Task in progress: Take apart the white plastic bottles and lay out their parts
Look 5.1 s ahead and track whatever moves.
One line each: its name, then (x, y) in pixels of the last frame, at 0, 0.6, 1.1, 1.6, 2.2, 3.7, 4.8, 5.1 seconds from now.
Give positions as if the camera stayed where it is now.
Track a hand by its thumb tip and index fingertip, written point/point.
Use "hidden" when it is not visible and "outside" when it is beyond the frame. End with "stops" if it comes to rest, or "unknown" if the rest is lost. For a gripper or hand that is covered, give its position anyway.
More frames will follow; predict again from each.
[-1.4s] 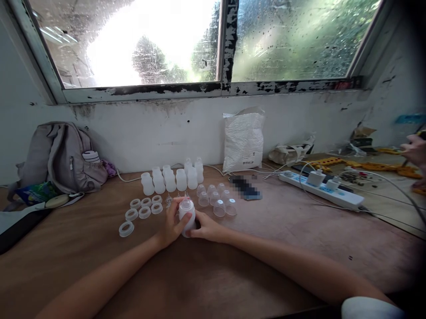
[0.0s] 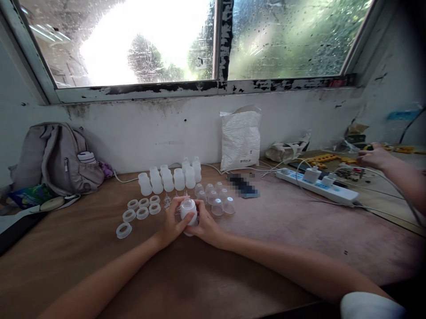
white plastic baby bottle: (189, 222) (190, 223) (189, 223) (191, 222) (199, 230) (188, 254) (183, 224) (187, 224)
white screw ring with teat: (188, 207) (189, 209) (188, 210) (190, 207) (190, 207) (187, 248) (181, 209) (186, 211)
clear dome bottle cap: (217, 207) (217, 207) (217, 207) (217, 207) (217, 207) (217, 207) (176, 197) (181, 202)
left hand: (192, 213)/(188, 200) (192, 215)/(189, 202) (196, 215)/(188, 205) (198, 214)/(190, 203) (197, 206)/(198, 196) (207, 262)/(203, 258) (195, 213)/(186, 199) (201, 223)/(195, 210)
right hand: (186, 229)/(190, 205) (186, 232)/(188, 205) (189, 233)/(187, 208) (194, 228)/(188, 210) (189, 230)/(186, 220) unknown

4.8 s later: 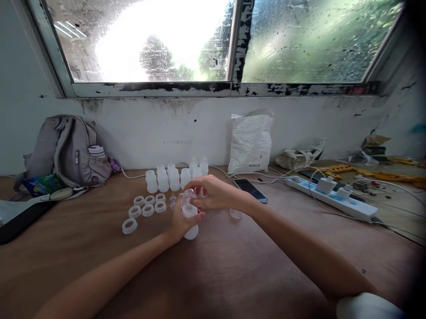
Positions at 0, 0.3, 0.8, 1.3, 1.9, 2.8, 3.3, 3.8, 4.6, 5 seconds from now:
white plastic baby bottle: (191, 225) (195, 226) (195, 216) (185, 242) (188, 260) (180, 229) (173, 206) (189, 158) (183, 168) (183, 169)
white screw ring with teat: (190, 209) (194, 212) (205, 207) (204, 241) (212, 255) (196, 224) (183, 191) hidden hidden hidden
clear dome bottle cap: (189, 198) (193, 203) (209, 201) (216, 241) (224, 255) (204, 222) (185, 185) hidden hidden hidden
left hand: (204, 215)/(195, 200) (209, 225)/(203, 212) (203, 229)/(196, 207) (185, 237)/(184, 236) (183, 259)/(183, 266) (173, 216)/(175, 215) (164, 204)/(170, 202) (178, 213)/(179, 213) (179, 216)/(178, 216) (179, 217)/(179, 216)
right hand: (193, 202)/(184, 193) (199, 206)/(190, 197) (214, 207)/(211, 200) (212, 250)/(208, 238) (221, 274)/(208, 246) (198, 213)/(199, 221) (182, 190)/(182, 179) (181, 143)/(183, 136) (179, 163)/(180, 159) (180, 163)/(181, 158)

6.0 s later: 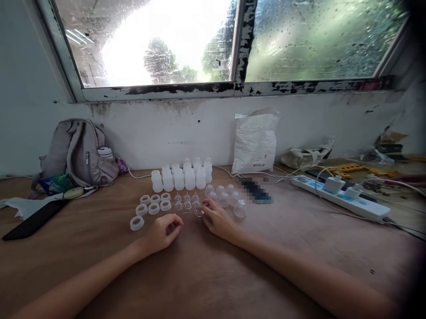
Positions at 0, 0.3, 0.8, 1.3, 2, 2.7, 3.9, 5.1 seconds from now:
white screw ring: (137, 222) (136, 222) (164, 214) (190, 212) (190, 220) (196, 215) stops
clear silicone teat: (199, 212) (200, 214) (193, 219) (194, 222) (190, 223) (196, 218) stops
left hand: (179, 226)/(181, 226) (144, 222)/(145, 212) (164, 220)/(165, 208) (191, 218)/(194, 207) (195, 229)/(197, 214) (193, 217)/(195, 210) (194, 219)/(194, 218) (191, 222)/(194, 216)
right hand: (204, 214)/(197, 209) (204, 217)/(196, 213) (200, 229)/(190, 225) (208, 222)/(204, 223) (200, 226)/(190, 222) (199, 214)/(195, 210) (196, 218)/(196, 218) (198, 223)/(194, 215)

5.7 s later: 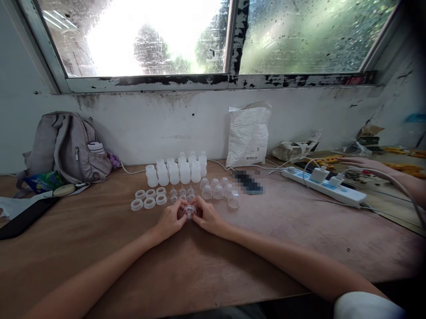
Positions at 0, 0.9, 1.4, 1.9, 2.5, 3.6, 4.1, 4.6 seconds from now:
clear silicone teat: (190, 213) (189, 213) (189, 214) (190, 217) (190, 215) (189, 206) stops
left hand: (187, 214)/(189, 208) (187, 214)/(189, 209) (187, 211)/(189, 208) (188, 213)/(188, 213) (186, 216)/(188, 213) (191, 212)/(189, 201) (172, 157)/(173, 159) (172, 161)/(171, 163)
right hand: (194, 215)/(190, 207) (193, 216)/(190, 208) (193, 212)/(191, 208) (193, 214)/(193, 213) (195, 215)/(191, 211) (194, 205)/(192, 204) stops

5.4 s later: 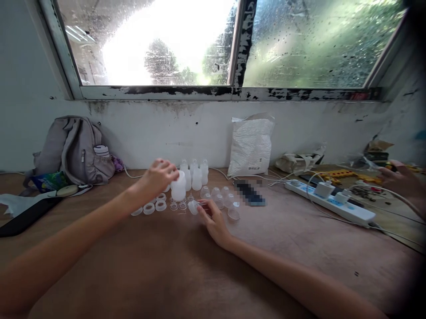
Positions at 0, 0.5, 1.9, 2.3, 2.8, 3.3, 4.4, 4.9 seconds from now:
white screw ring: (194, 207) (201, 205) (194, 210) (193, 209) (193, 209) (193, 209) (200, 218) (203, 218)
clear silicone teat: (194, 206) (202, 203) (194, 204) (194, 204) (193, 204) (193, 202) (201, 212) (205, 216)
white plastic baby bottle: (178, 186) (193, 216) (193, 225) (193, 224) (193, 225) (192, 224) (197, 244) (196, 230)
left hand: (171, 176)/(178, 178) (199, 221)/(192, 201) (201, 233)/(200, 220) (202, 234)/(200, 221) (202, 233)/(203, 215) (201, 232)/(200, 219) (205, 247)/(206, 241) (202, 244)/(204, 237)
right hand: (200, 207)/(198, 203) (207, 203)/(204, 200) (193, 221)/(192, 204) (200, 204)/(197, 206) (195, 220)/(189, 200) (200, 210)/(192, 195) (195, 225)/(186, 218) (192, 227)/(192, 222)

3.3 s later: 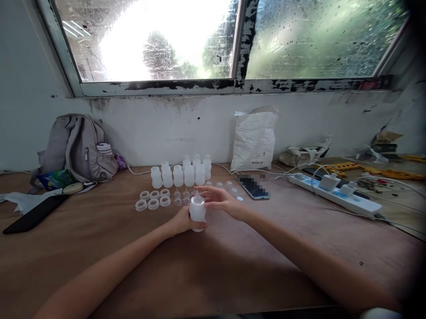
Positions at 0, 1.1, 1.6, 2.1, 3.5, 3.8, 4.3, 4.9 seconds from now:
white screw ring: (198, 203) (206, 212) (208, 212) (197, 198) (192, 200) (192, 201) (207, 212) (215, 237)
clear silicone teat: (198, 197) (207, 206) (210, 209) (197, 195) hidden hidden hidden hidden
white plastic baby bottle: (198, 218) (203, 236) (202, 223) (192, 209) (193, 213) (193, 213) (192, 217) (199, 240)
clear dome bottle cap: (239, 201) (239, 201) (239, 201) (239, 201) (190, 193) (191, 193) (216, 211) (223, 237)
left hand: (206, 226)/(205, 214) (211, 240)/(211, 234) (207, 237)/(209, 230) (197, 217)/(193, 199) (202, 219)/(200, 206) (203, 219)/(202, 203) (195, 213)/(193, 209) (193, 245)/(199, 245)
right hand: (205, 204)/(197, 189) (201, 218)/(192, 212) (198, 220)/(197, 216) (186, 197)/(189, 198) (190, 201)/(185, 183) (191, 205)/(188, 184) (220, 196)/(215, 210) (217, 218)/(217, 234)

